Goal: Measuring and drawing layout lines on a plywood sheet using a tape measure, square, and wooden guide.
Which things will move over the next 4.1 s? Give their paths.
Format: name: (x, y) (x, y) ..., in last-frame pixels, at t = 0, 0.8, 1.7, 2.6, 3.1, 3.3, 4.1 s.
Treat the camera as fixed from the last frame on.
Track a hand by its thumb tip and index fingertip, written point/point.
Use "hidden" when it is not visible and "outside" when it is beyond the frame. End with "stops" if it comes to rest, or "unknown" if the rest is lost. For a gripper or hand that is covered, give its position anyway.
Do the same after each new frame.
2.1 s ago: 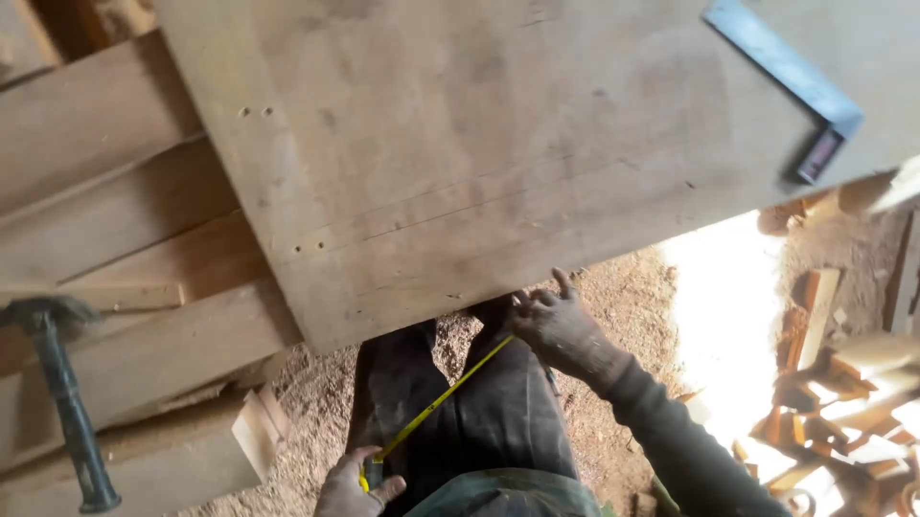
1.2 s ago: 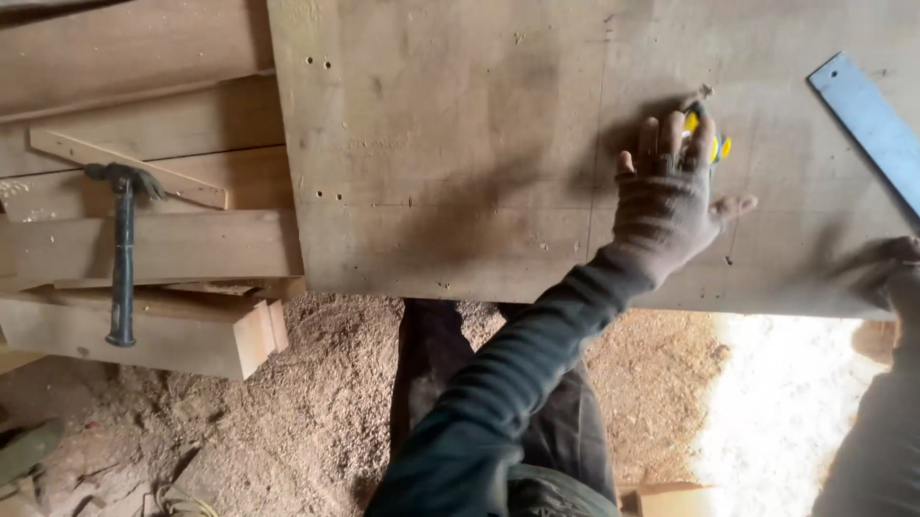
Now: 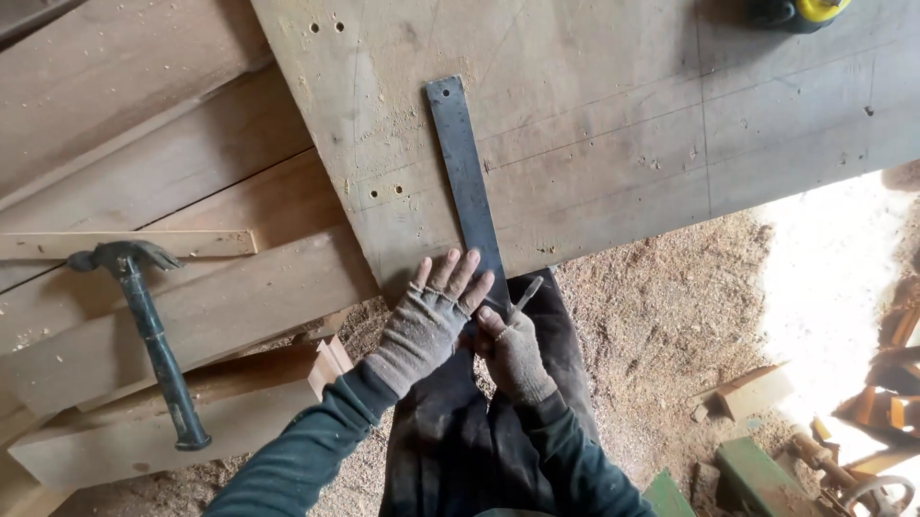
metal try square with red handle: (471, 215) (463, 188) (474, 183) (472, 180) (473, 180) (472, 181) (395, 42)
pen: (526, 296) (545, 283) (561, 249) (533, 239) (529, 236) (523, 215) outside
left hand: (462, 322)/(494, 276) (474, 318)/(498, 252) (484, 305)/(505, 247) (482, 303)/(503, 248) (482, 303)/(506, 246) (483, 302)/(503, 248) (422, 150)/(405, 98)
right hand: (478, 306)/(483, 325) (501, 294)/(491, 294) (562, 253)/(546, 244) (505, 214)/(501, 199) (508, 215)/(503, 203) (506, 190)/(496, 180) (781, 66)/outside

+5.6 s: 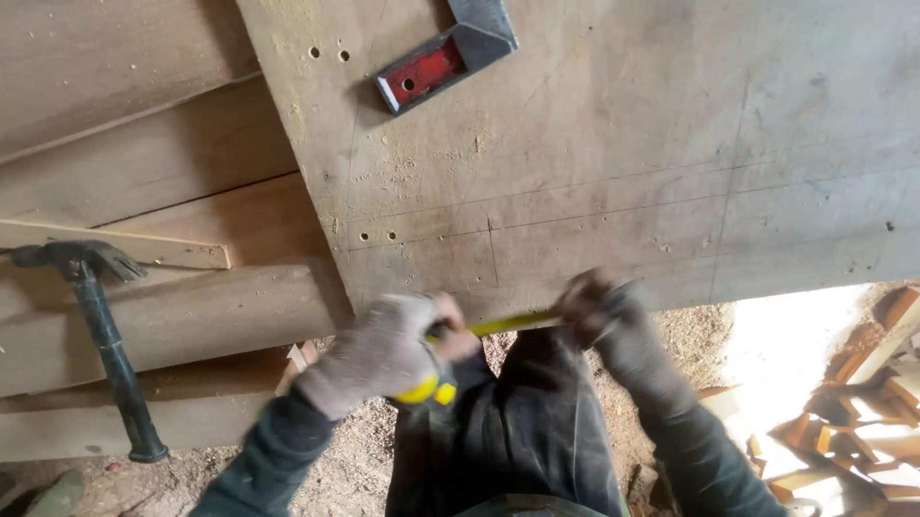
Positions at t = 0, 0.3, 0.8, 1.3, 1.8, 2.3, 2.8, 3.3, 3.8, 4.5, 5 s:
yellow tape measure: (427, 381) (344, 322) (340, 325) (335, 325) stops
pen: (611, 299) (735, 229) (588, 277) (587, 265) (585, 261) (584, 260) (700, 313) (558, 254) (561, 252) stops
left hand: (477, 342)/(461, 335) (379, 250)/(338, 277) (373, 243)/(337, 273) (370, 235)/(329, 266) (374, 237)/(333, 272) (373, 233)/(333, 268) (371, 241)/(320, 280) (373, 241)/(323, 278) (372, 235)/(332, 273) stops
right hand: (563, 309)/(559, 305) (689, 217)/(703, 206) (602, 255)/(591, 235) (602, 237)/(585, 223) (601, 231)/(584, 219) (597, 231)/(584, 218) (723, 289)/(704, 256) (504, 232)/(494, 217) (496, 235)/(487, 218) (497, 239)/(489, 220) (500, 241)/(492, 220)

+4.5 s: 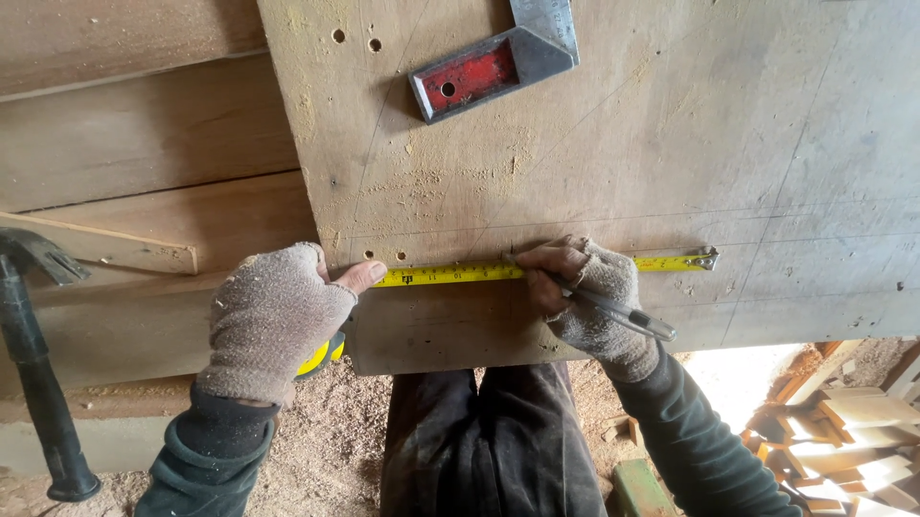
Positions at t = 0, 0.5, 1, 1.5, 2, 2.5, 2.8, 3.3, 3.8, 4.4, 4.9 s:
yellow tape measure: (321, 353) (320, 354) (320, 352) (330, 356) (329, 357) (373, 362) (421, 358) (461, 342) (523, 337) (542, 328) (540, 327)
pen: (604, 302) (602, 300) (667, 306) (621, 282) (646, 306) (782, 291) (828, 276) (770, 316) (744, 316) (758, 309) (754, 310)
left hand: (384, 264)/(329, 301) (382, 255)/(328, 295) (379, 254)/(326, 294) (382, 261)/(329, 297) (384, 261)/(344, 317) (400, 269)/(343, 323) (425, 269)/(370, 326) (479, 256)/(423, 306) (525, 253)/(475, 310) (528, 251)/(485, 304) (526, 250)/(477, 301)
right hand: (526, 277)/(519, 254) (528, 278)/(520, 254) (632, 282)/(634, 270) (594, 280)/(585, 260) (639, 278)/(638, 268) (727, 274)/(717, 270) (766, 258)/(750, 264) (758, 268)/(783, 255) (773, 270)/(785, 249) (786, 269)/(800, 243) (782, 267)/(796, 244)

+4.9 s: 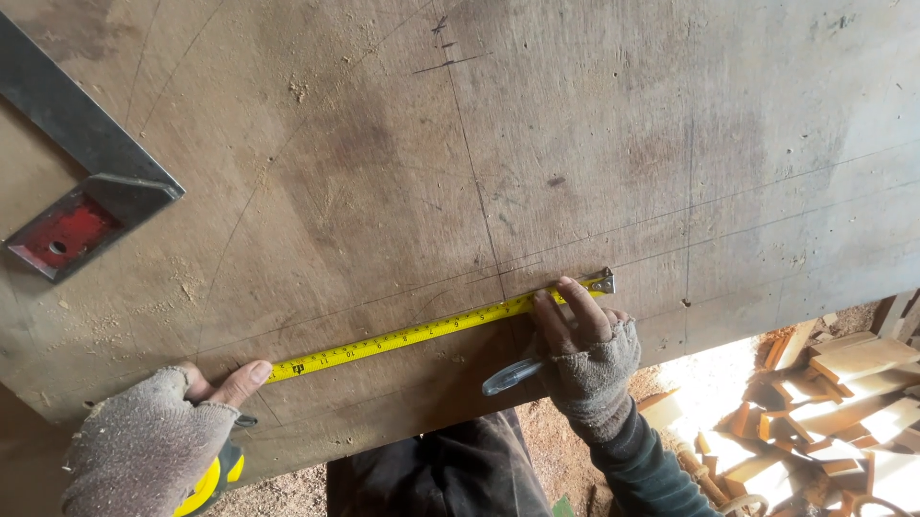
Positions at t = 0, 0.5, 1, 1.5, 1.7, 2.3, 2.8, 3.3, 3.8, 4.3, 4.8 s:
yellow tape measure: (214, 474) (214, 475) (214, 477) outside outside (156, 491) (158, 491) (135, 511) outside (369, 441) (378, 436)
pen: (515, 375) (516, 372) (519, 370) (541, 358) (550, 357) (552, 352) (552, 348) (546, 355) (545, 352) (737, 302) (748, 294)
left hand: (261, 360)/(205, 432) (264, 362)/(207, 432) (267, 362)/(210, 433) (204, 399)/(134, 472) (182, 404)/(109, 473) (194, 392)/(138, 418) (191, 393)/(136, 420) (181, 399)/(133, 447) (207, 394)/(162, 469) (411, 338)/(347, 398) (418, 331)/(354, 386)
right hand: (548, 317)/(541, 296) (548, 314)/(543, 296) (552, 309)/(543, 297) (551, 299)/(553, 291) (573, 310)/(543, 299) (570, 317)/(541, 301) (566, 307)/(542, 297) (553, 304)/(545, 298) (584, 303)/(570, 296) (757, 254)/(747, 242) (775, 236)/(766, 233)

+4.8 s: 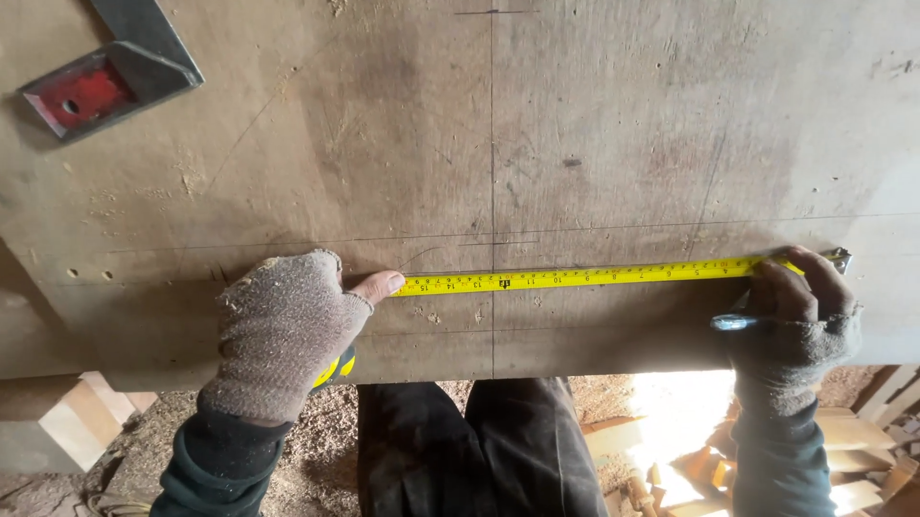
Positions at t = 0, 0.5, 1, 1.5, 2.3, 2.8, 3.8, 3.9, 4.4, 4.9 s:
yellow tape measure: (336, 368) (345, 368) (368, 367) (381, 367) (389, 367) (388, 365) outside outside (204, 516) outside
pen: (735, 322) (749, 322) (769, 319) (779, 323) (783, 323) (782, 322) (899, 371) (836, 372) (504, 381) (94, 368)
left hand: (399, 279)/(326, 315) (404, 279)/(336, 314) (421, 283)/(352, 303) (427, 282)/(362, 300) (431, 279)/(371, 298) (431, 276)/(370, 294) outside outside (222, 508)/(204, 477) outside
right hand: (778, 271)/(769, 264) (778, 274)/(780, 261) (785, 280)/(800, 266) (792, 279)/(804, 267) (804, 274)/(806, 269) (802, 281)/(807, 268) (839, 329)/(829, 313) (853, 321)/(878, 279) (414, 407)/(412, 385) (55, 381)/(72, 353)

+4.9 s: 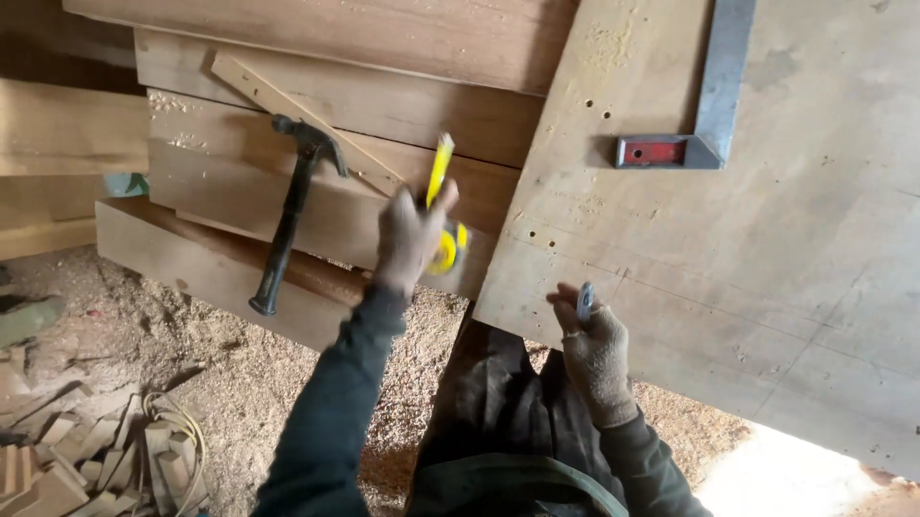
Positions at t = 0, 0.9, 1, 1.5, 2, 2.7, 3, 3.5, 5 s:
yellow tape measure: (444, 248) (431, 168) stops
pen: (585, 302) (613, 375) (621, 380) (661, 301) (779, 387) (815, 382) (820, 382) (815, 383) (842, 372)
thin wooden guide strip: (309, 128) (299, 123) (302, 123) (473, 259) (566, 343) (660, 318) (664, 317) (657, 315) (685, 305)
left hand: (468, 188)/(446, 209) (379, 170)/(332, 169) (376, 161)/(338, 158) (435, 348)/(457, 340) (458, 359)/(454, 328) (583, 305)/(583, 279) (584, 299)/(587, 274) (572, 299)/(579, 271) (608, 270)/(629, 271)
right hand: (559, 300)/(558, 287) (588, 377)/(586, 365) (594, 382)/(592, 368) (627, 299)/(635, 269) (727, 358)/(746, 342) (790, 375)/(794, 363) (800, 375)/(800, 361) (793, 366)/(798, 361) (789, 357)/(792, 355)

